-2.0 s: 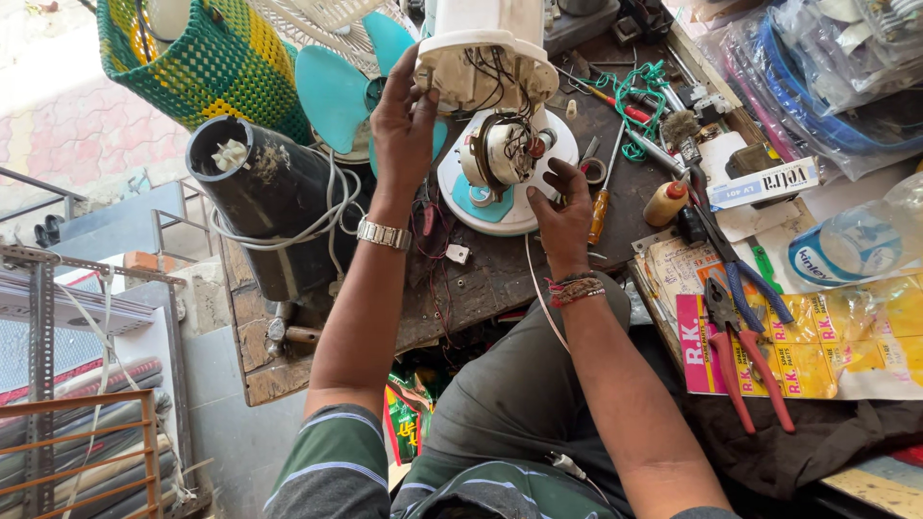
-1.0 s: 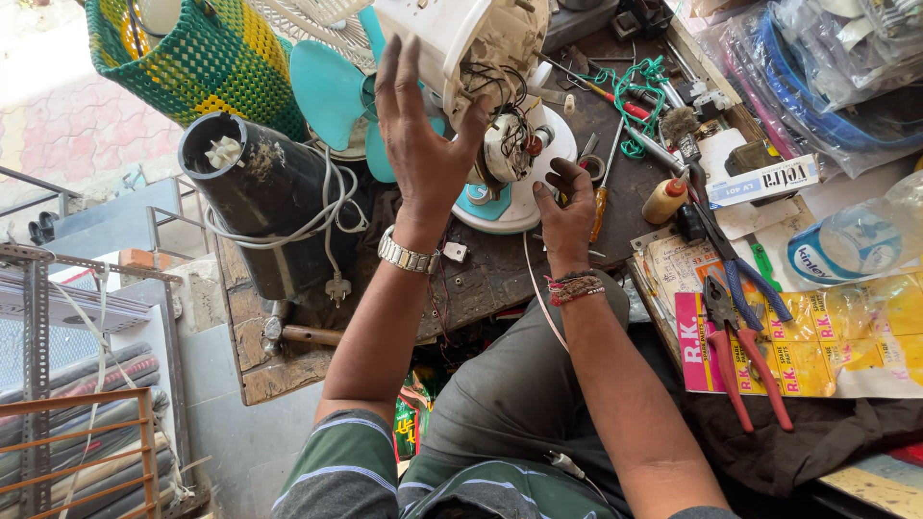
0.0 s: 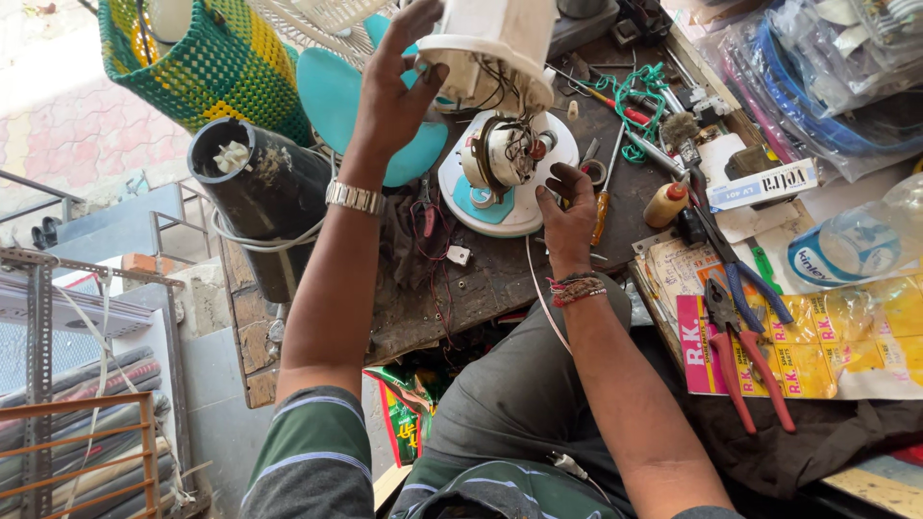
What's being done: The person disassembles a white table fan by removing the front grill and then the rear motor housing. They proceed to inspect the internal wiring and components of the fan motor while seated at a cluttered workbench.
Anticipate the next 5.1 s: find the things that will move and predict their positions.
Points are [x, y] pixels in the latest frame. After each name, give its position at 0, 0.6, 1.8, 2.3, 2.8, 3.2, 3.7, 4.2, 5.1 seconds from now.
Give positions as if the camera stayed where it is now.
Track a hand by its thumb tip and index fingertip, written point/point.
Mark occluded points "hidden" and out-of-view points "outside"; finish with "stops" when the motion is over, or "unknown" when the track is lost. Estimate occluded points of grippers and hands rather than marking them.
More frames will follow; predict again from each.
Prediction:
white plastic fan housing: [490, 46] [482, 52] [472, 51] stops
dark brown rag: hidden hidden [402, 220] [413, 228] stops
left hand: [449, 68]/[433, 7] [457, 140]/[412, 64] [414, 243]/[412, 233] [415, 229]/[390, 216] [509, 165]/[493, 141] [498, 148]/[482, 120] [529, 138]/[511, 128] [514, 139]/[504, 123] [503, 162]/[512, 166]
right hand: [538, 189]/[557, 168] [541, 187]/[560, 167] [440, 252]/[438, 251] [502, 209]/[525, 204] [551, 183]/[559, 183] [545, 184]/[554, 184] [541, 184]/[551, 186] [539, 185]/[548, 185] [530, 167]/[520, 173]

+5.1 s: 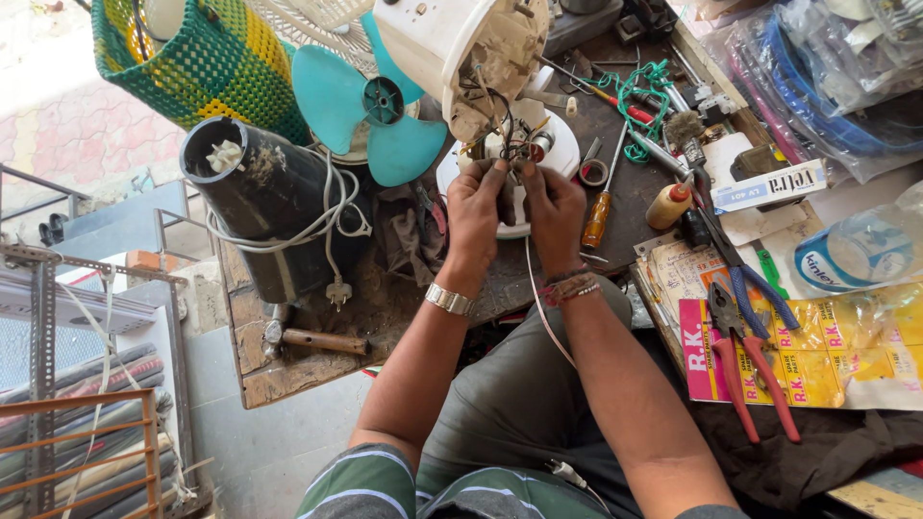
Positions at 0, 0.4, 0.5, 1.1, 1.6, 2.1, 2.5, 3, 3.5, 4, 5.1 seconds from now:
fan motor with wires: [506, 153] [500, 156] [498, 156] [500, 161] [494, 170] [502, 178] [501, 169] [497, 155] [504, 167] [504, 170] [521, 160]
left hand: [500, 162]/[510, 167] [505, 169]/[507, 173] [504, 170]/[507, 175] [514, 208]/[521, 207] [414, 219]/[413, 233] [503, 205]/[461, 178] [498, 190]/[458, 158] [480, 170]/[461, 146] [501, 190]/[468, 146] [477, 122]/[435, 78] [520, 162]/[522, 134]
right hand: [528, 168]/[518, 173] [512, 144]/[509, 151] [512, 143]/[509, 151] [524, 132]/[521, 141] [522, 156]/[515, 165] [558, 181]/[555, 177] [536, 190]/[537, 175] [521, 197]/[524, 174] [536, 197]/[539, 178] [555, 188]/[561, 172] [544, 183]/[548, 170]

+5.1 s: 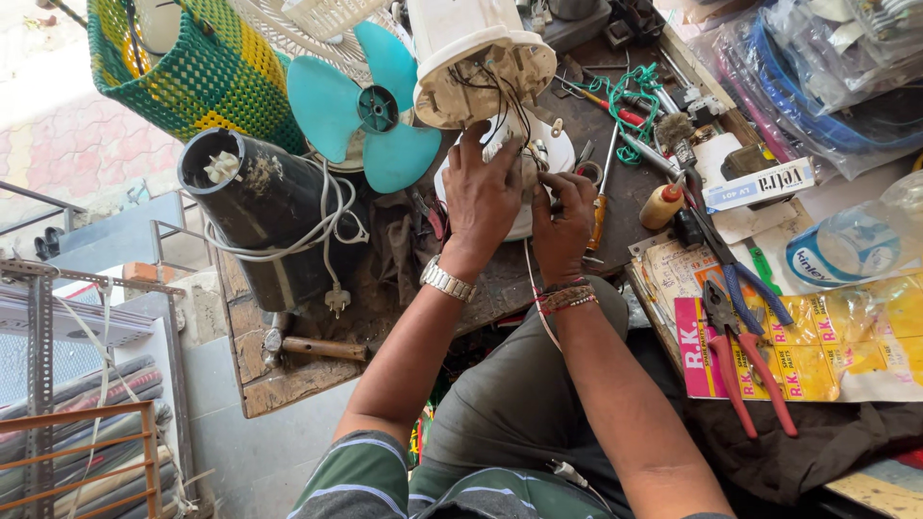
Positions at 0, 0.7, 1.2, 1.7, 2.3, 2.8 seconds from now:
left hand: [515, 168]/[516, 141] [510, 164]/[504, 156] [503, 167]/[500, 162] [494, 169]/[496, 168] [500, 175]/[499, 169] [493, 177]/[494, 173]
right hand: [538, 188]/[542, 176] [531, 178]/[540, 162] [528, 165]/[534, 157] [535, 159]/[536, 162] [516, 155]/[513, 153] [518, 148]/[513, 148]

